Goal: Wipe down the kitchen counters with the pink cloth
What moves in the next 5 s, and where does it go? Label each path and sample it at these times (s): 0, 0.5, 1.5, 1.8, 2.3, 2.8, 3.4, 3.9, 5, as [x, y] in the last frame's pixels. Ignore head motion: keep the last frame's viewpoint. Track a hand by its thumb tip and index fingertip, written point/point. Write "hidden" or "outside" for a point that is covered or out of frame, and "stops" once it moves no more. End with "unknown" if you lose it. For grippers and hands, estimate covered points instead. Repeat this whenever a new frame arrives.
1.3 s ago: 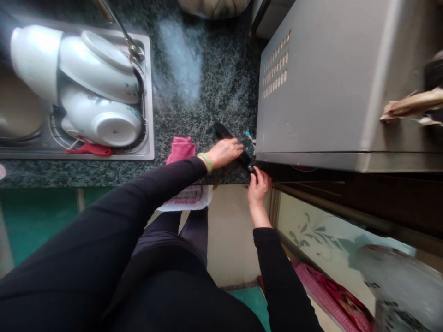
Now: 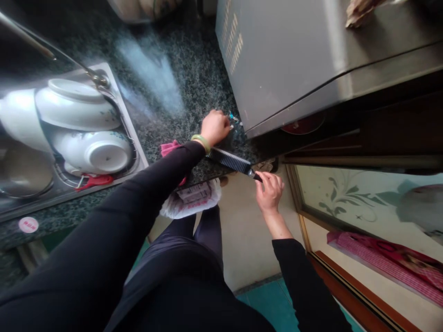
black hand brush: [237, 164] [235, 164] [244, 153] [244, 154] [249, 151] [249, 153] [228, 148] [165, 137] [179, 159]
pink cloth: [171, 150] [171, 150] [171, 150] [171, 150] [171, 150] [171, 150] [171, 150] [173, 178] [213, 135]
small blue and white wrapper scraps: [232, 118] [237, 125] [209, 137] stops
left hand: [231, 125]/[229, 123] [229, 131]/[233, 134] [228, 159]/[238, 150] [237, 149]/[241, 147] [240, 149]/[243, 150] [239, 147]/[243, 148] [223, 152]/[220, 144] [168, 148]/[170, 148] [171, 177]/[173, 173]
right hand: [259, 180]/[256, 172] [259, 180]/[256, 172] [265, 174]/[265, 167] [261, 177]/[257, 165] [263, 177]/[258, 166] [262, 175]/[258, 163] [243, 182]/[242, 166] [178, 189]/[176, 171] [209, 122]/[209, 117]

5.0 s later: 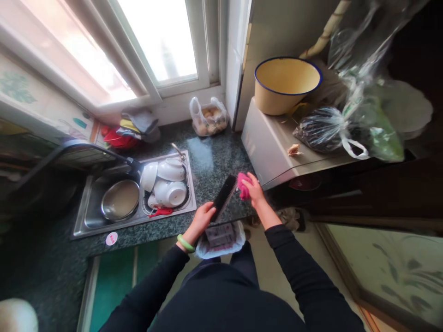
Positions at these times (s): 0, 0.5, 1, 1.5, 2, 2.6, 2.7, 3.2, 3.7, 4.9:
black hand brush: [222, 198] [217, 185] [217, 197] [224, 199] [225, 201] [218, 201] [217, 200] [216, 200] [222, 200] [253, 210]
pink cloth: [244, 185] [231, 209] [250, 203] [266, 198] [257, 192] [249, 177] [240, 186] [234, 186] [234, 182] [237, 184]
left hand: [217, 209]/[217, 207] [212, 197]/[214, 197] [213, 207]/[215, 207] [220, 207]/[221, 208] [221, 208]/[221, 208] [216, 210]/[216, 209] [214, 209]/[215, 209] [213, 209]/[215, 207] [218, 209]/[220, 208] [244, 225]/[242, 222]
right hand: [241, 179]/[241, 176] [235, 204]/[233, 201] unknown

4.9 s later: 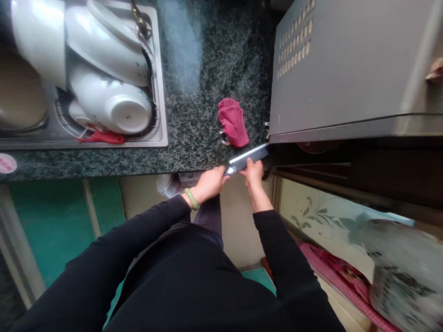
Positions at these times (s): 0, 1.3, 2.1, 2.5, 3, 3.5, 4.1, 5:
black hand brush: [244, 161] [277, 164] [277, 155] [277, 151] [277, 154] [279, 150] [276, 155] [209, 166]
pink cloth: [233, 122] [233, 122] [233, 122] [233, 122] [233, 122] [233, 122] [233, 122] [225, 118]
left hand: [228, 178]/[225, 173] [260, 165]/[273, 156] [267, 159]/[274, 148] [264, 159]/[273, 147] [263, 160]/[272, 147] [264, 159]/[272, 145] [258, 163]/[269, 150] [217, 166]/[208, 167]
right hand: [247, 155]/[249, 159] [284, 178]/[283, 168] unknown

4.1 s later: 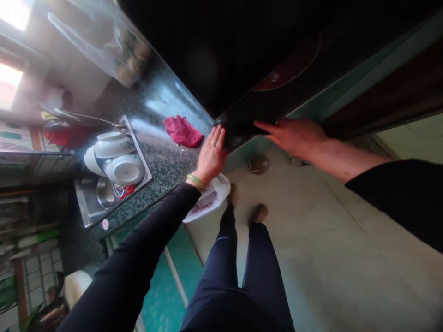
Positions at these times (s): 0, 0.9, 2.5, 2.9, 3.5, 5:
black hand brush: [242, 127] [161, 179] [157, 174] [156, 174] [165, 167] [152, 169]
pink cloth: [183, 132] [172, 135] [240, 127] hidden hidden hidden
left hand: [224, 149]/[225, 129] [160, 176]/[168, 180] [156, 180]/[161, 183] [155, 183]/[159, 185] [164, 177]/[168, 180] [149, 175]/[155, 177]
right hand: [262, 138]/[258, 122] [176, 146]/[168, 132] [225, 127]/[234, 126] unknown

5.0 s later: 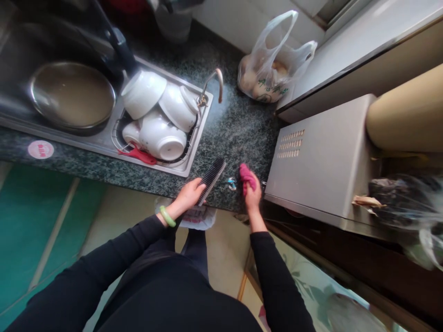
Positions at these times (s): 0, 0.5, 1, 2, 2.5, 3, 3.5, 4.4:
black hand brush: [210, 181] [204, 176] [213, 176] [220, 164] [208, 172] [247, 147] [225, 66] [209, 35]
pink cloth: hidden [240, 169] [238, 163] [219, 186] [248, 177] [247, 181] stops
left hand: [205, 185]/[205, 188] [203, 180]/[201, 179] [208, 181]/[208, 176] [215, 172]/[214, 170] [210, 178]/[209, 168] [199, 167]/[201, 158] [187, 166]/[192, 157] [185, 172]/[193, 160]

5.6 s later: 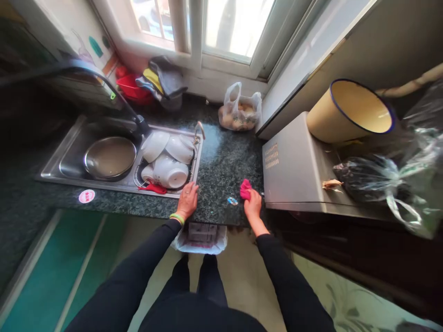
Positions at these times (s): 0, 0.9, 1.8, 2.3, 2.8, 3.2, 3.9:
pink cloth: [246, 189] [244, 174] [217, 201] [231, 199] [214, 216] [206, 234] [223, 211]
small blue and white wrapper scraps: [233, 200] [233, 200] [226, 207] [223, 210] hidden hidden hidden
left hand: [195, 195]/[199, 189] [193, 207]/[202, 198] [194, 206]/[202, 197] [195, 205]/[202, 196] [195, 205]/[202, 196] [195, 205]/[202, 197] [192, 238]/[197, 227]
right hand: [247, 199]/[246, 190] [249, 182]/[243, 172] [225, 202]/[215, 200] [233, 210]/[229, 196] [219, 228]/[210, 217] [213, 245]/[205, 232] [226, 226]/[219, 215]

